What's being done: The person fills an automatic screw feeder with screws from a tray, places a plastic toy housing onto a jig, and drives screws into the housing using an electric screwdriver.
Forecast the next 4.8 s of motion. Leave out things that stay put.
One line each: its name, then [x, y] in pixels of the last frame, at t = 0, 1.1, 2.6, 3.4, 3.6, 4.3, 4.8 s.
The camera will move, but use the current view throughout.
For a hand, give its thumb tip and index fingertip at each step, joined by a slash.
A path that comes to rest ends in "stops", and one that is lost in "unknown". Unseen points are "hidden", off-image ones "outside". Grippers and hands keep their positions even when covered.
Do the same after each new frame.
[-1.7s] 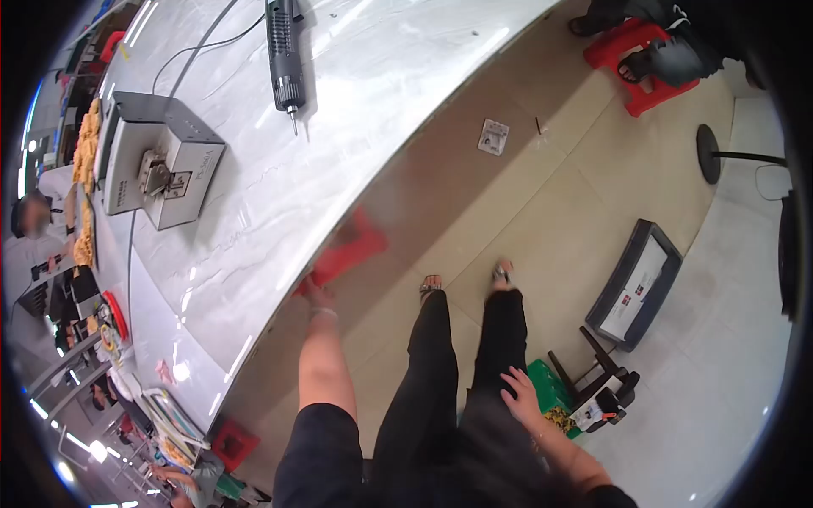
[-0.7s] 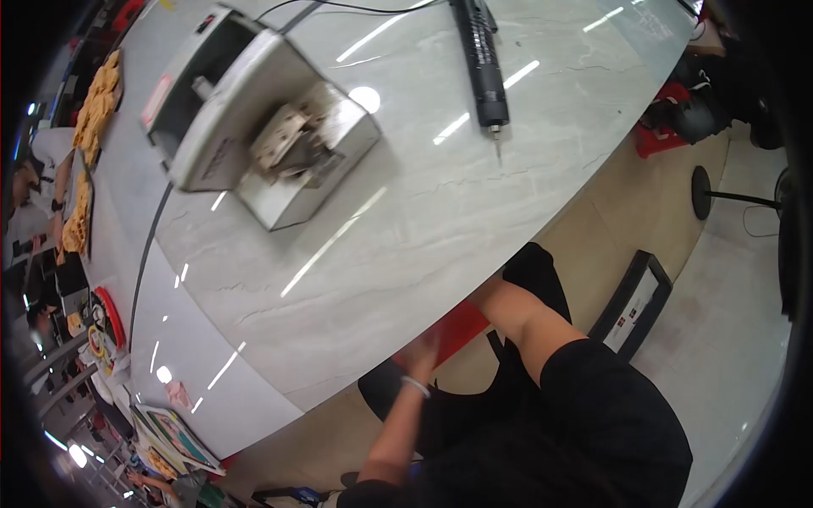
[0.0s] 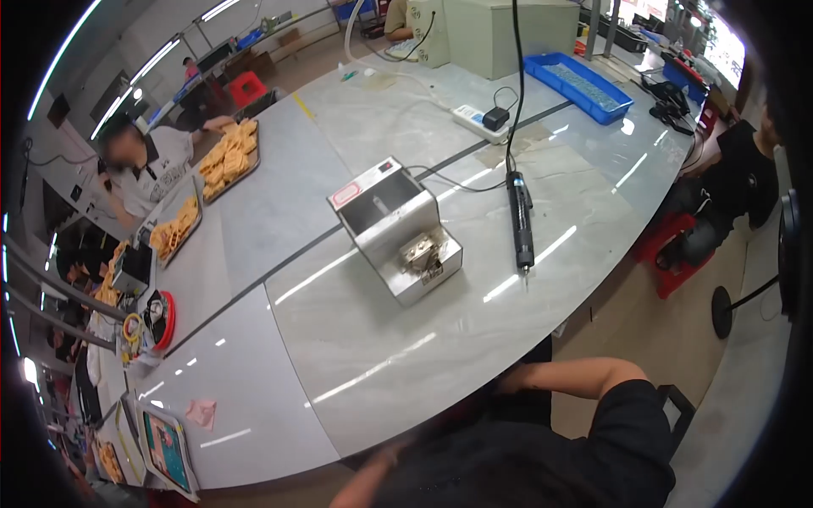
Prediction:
silver automatic screw feeder: [396, 229] [384, 224] [380, 230] [391, 230] [418, 240] [430, 239] [434, 239]
blue tray of screws: [577, 86] [577, 86] [591, 94] [596, 172] [588, 176] stops
handful of bluish screws: hidden hidden hidden hidden hidden [601, 171] [591, 136]
left hand: [415, 437]/[409, 427] [372, 244]/[355, 222] [359, 256]/[341, 235] [375, 254]/[360, 236] [412, 265]/[394, 247] [431, 265]/[407, 245] [433, 265]/[406, 247]
right hand: [491, 396]/[491, 378] [513, 225]/[521, 209] [590, 128]/[595, 123] [603, 219]/[605, 215] [579, 180]/[572, 164] [594, 153]/[593, 163] [582, 111]/[579, 118]

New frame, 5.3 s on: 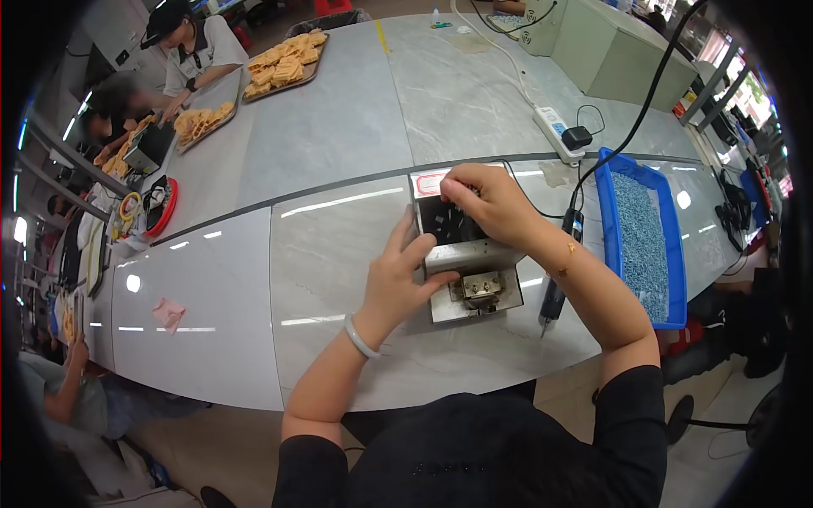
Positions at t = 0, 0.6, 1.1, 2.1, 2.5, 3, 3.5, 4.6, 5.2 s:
silver automatic screw feeder: [466, 248] [464, 251] [470, 257] [474, 243] [475, 242] [472, 239] [470, 245] [492, 255] [481, 249]
handful of bluish screws: [452, 216] hidden hidden [474, 224] [474, 224] hidden hidden hidden hidden
handful of bluish screws: hidden hidden hidden hidden [661, 245] [666, 223] [494, 191] [498, 218] hidden
left hand: [455, 275]/[432, 244] [453, 277]/[432, 244] [452, 272]/[440, 238] [446, 273]/[435, 243] [450, 272]/[437, 241] [453, 273]/[437, 243] [453, 275]/[433, 243] [474, 256]/[466, 218] [437, 224]/[429, 172]
right hand: [447, 187]/[450, 197] [439, 218]/[447, 210] [441, 230]/[434, 199] [631, 223]/[634, 229] [671, 224]/[663, 227] [674, 197]/[666, 201] [477, 151]/[468, 176] [523, 149]/[455, 161] [577, 166]/[495, 114]

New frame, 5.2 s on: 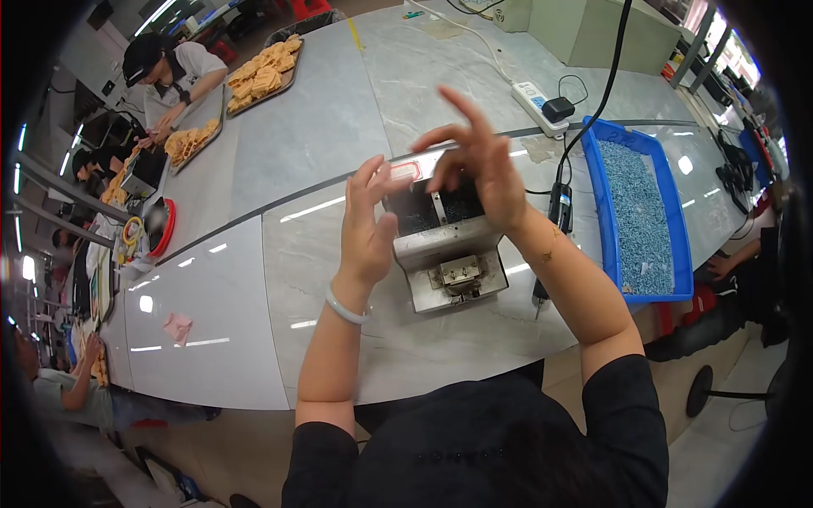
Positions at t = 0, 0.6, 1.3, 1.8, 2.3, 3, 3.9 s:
silver automatic screw feeder: [445, 234] [436, 220] [433, 210] [440, 213] [442, 216] [436, 205] [432, 210]
metal tray of orange toy housings: hidden hidden [195, 277] [195, 277] [195, 277] [195, 277] [171, 343]
left hand: [392, 214]/[386, 163] [415, 235]/[379, 158] [396, 237]/[381, 160] [397, 230]/[379, 161] [391, 214]/[380, 160] [385, 202]/[367, 145] [212, 328]/[211, 327]
right hand: [521, 134]/[440, 95] [480, 175]/[461, 160] [466, 161]/[461, 150] [480, 168]/[477, 145] [474, 173]/[469, 150] [466, 166]/[458, 138] [501, 262]/[505, 220]

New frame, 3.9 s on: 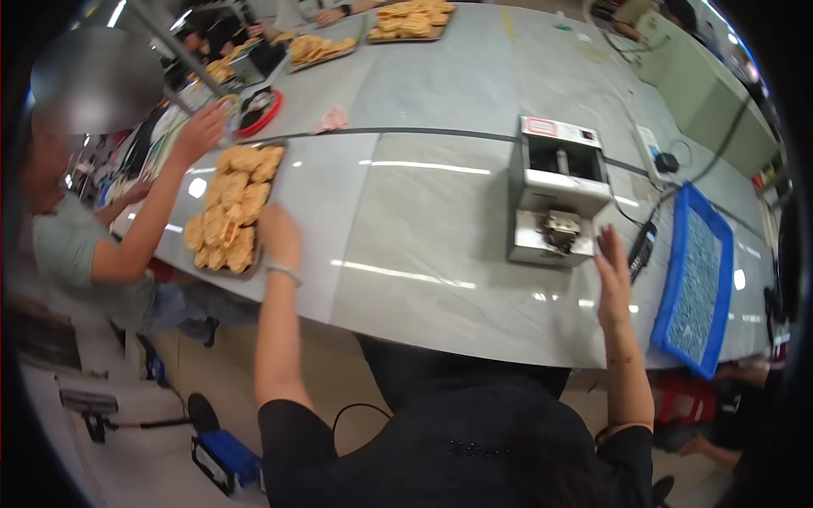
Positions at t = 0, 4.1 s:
metal tray of orange toy housings: [234, 210] [499, 187]
left hand: [282, 216]/[281, 214] [512, 318]/[507, 289]

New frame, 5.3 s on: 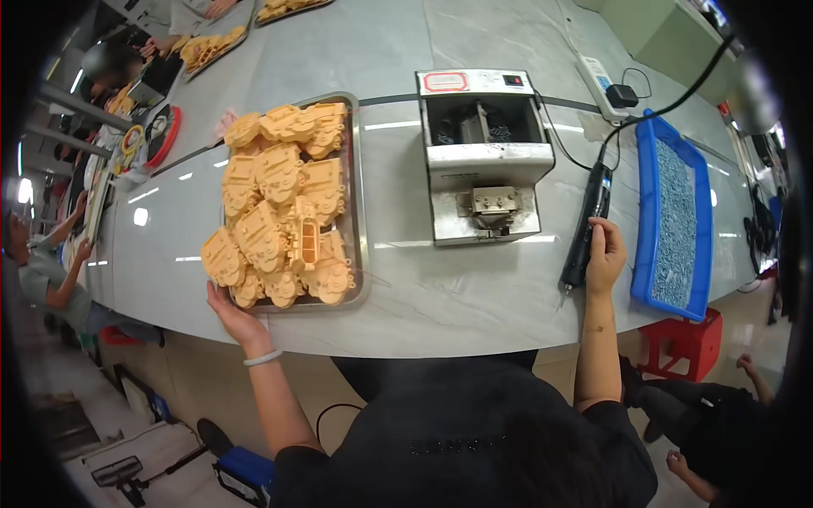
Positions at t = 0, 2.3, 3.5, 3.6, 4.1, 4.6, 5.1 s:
right hand: [598, 226]/[592, 220] [735, 155]/[731, 162] [671, 299]/[670, 301] [671, 300]/[672, 300] [669, 296]/[666, 300] [674, 301]/[673, 303] [673, 292]/[667, 298]

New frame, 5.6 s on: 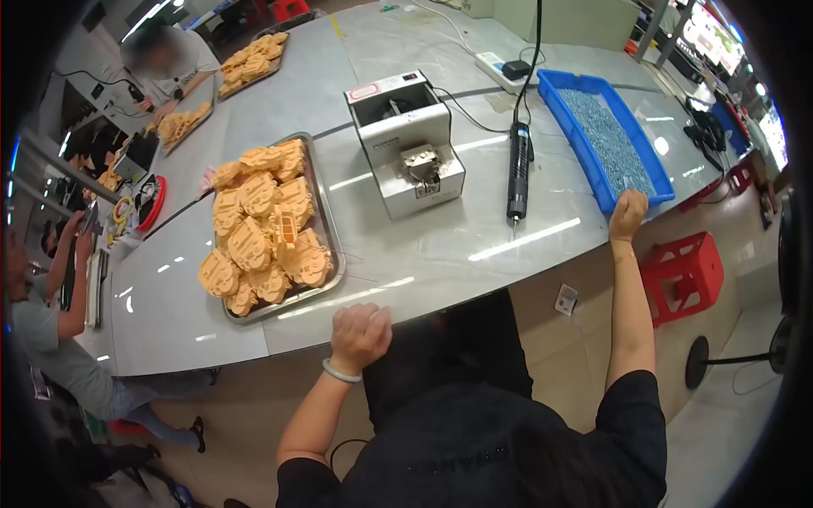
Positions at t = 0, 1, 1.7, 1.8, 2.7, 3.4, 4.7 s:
gray plate jig: hidden [160, 360] [160, 360] [160, 360] [222, 361] [443, 287] [431, 233]
left hand: [382, 323]/[386, 312] [386, 366]/[384, 370] [276, 310]/[259, 299] [250, 321]/[228, 316] [229, 378]/[231, 377] [416, 318]/[412, 306] [300, 247]/[276, 233]
right hand: [625, 193]/[622, 201] [609, 201]/[620, 206] [609, 192]/[618, 196] [610, 193]/[618, 196] [449, 256]/[441, 247] [477, 245]/[468, 228] [482, 267]/[471, 223]

